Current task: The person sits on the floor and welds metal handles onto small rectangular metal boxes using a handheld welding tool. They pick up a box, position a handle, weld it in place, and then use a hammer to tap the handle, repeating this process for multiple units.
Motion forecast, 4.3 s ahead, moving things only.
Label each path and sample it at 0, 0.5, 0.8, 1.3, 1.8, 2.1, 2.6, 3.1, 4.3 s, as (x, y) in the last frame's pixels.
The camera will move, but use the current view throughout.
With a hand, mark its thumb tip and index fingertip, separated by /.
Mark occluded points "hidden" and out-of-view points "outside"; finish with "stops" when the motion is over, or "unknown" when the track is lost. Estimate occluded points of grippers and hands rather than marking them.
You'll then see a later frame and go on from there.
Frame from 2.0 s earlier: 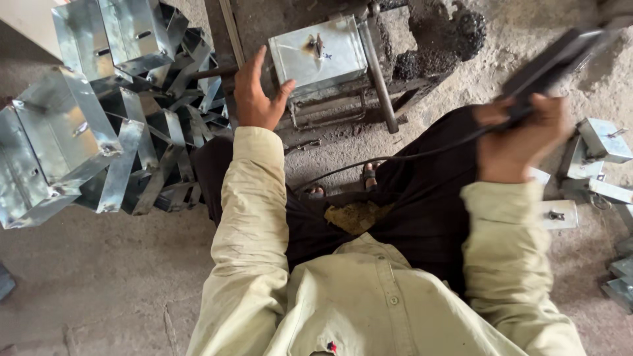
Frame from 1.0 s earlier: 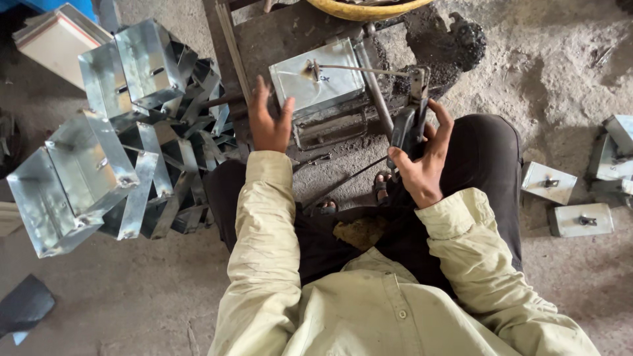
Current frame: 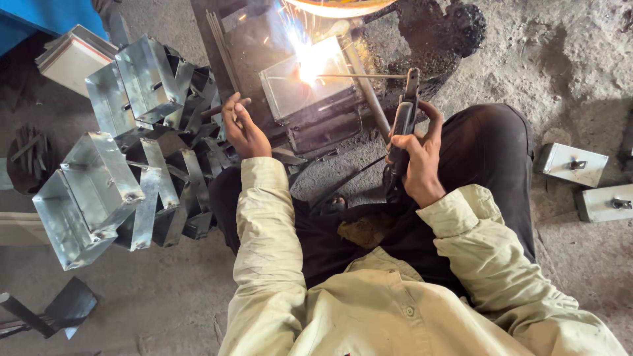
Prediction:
black welding electrode holder: (404, 127) (403, 119) (404, 117) (422, 103) (306, 158) (298, 159) (297, 158) (299, 156) (308, 166)
left hand: (237, 106)/(238, 95) (235, 107)/(237, 96) (234, 106)/(238, 95) (228, 107)/(235, 93) (214, 112)/(224, 94) stops
right hand: (396, 139)/(419, 100) (398, 136)/(417, 95) (400, 135)/(420, 96) (399, 128)/(451, 81) (326, 202)/(312, 152) (321, 198)/(299, 148) (324, 192)/(298, 144) (326, 192)/(303, 142) (330, 194)/(308, 152)

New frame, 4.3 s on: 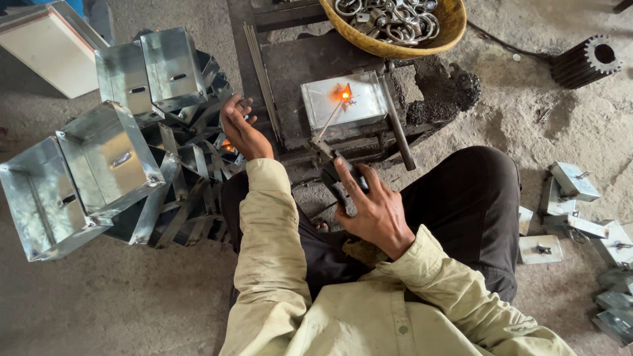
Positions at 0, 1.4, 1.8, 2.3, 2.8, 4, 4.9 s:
black welding electrode holder: (334, 171) (340, 184) (500, 155) (514, 230) (522, 216) stops
rectangular metal box with welded tab: (344, 103) (344, 103) (344, 103) (372, 107) (457, 133) hidden hidden
slotted rectangular metal box: (109, 158) (109, 158) (109, 158) hidden hidden (94, 128) (347, 118)
left hand: (227, 109)/(239, 95) (240, 100)/(246, 90) (306, 139)/(289, 100) (321, 144)/(303, 92) (343, 132)/(340, 126) (98, 150)/(91, 146) (377, 140)/(361, 125)
right hand: (341, 206)/(339, 158) (337, 203)/(353, 175) (464, 172)/(524, 149) (532, 232)/(501, 235) (454, 258)/(466, 274) (383, 138)/(385, 137) (366, 178)/(381, 176)

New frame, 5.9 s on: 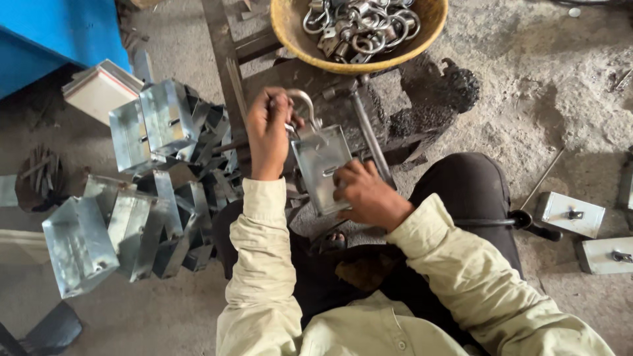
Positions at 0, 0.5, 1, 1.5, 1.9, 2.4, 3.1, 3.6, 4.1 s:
slotted rectangular metal box: (323, 168) (329, 179) (327, 150) (333, 157) stops
metal loop handle: (302, 109) (319, 150) (335, 159) (339, 171) (342, 164) (346, 163) (349, 158) (347, 158) (345, 162)
steel ball-peen hammer: (366, 127) (366, 127) (366, 127) (370, 110) (381, 118) (394, 163) (463, 206) (600, 261) (407, 142)
left hand: (281, 95)/(290, 100) (298, 135)/(309, 135) (344, 186)/(336, 174) (349, 199)/(353, 186) (356, 195)/(355, 181) (366, 198)/(360, 179) (367, 192)/(362, 178) (368, 192)/(360, 175) (371, 197)/(359, 176)
right hand: (341, 216)/(339, 202) (329, 177)/(338, 168) (343, 153)/(346, 146) (364, 125)/(369, 123) (375, 135)/(381, 134) (380, 203)/(380, 184) (390, 211)/(391, 192) (410, 217)/(405, 203) (406, 205)/(400, 204)

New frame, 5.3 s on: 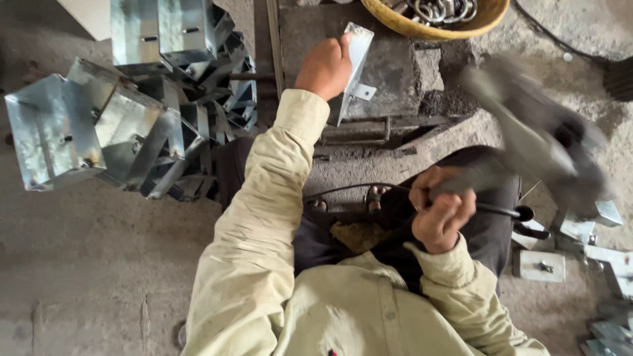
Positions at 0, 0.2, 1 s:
steel ball-peen hammer: (514, 153) (410, 128) (452, 104)
left hand: (346, 38)/(340, 61) (346, 37)/(340, 63) (346, 37)/(331, 71)
right hand: (436, 199)/(443, 177) (401, 171)/(402, 163) (436, 157)/(425, 166)

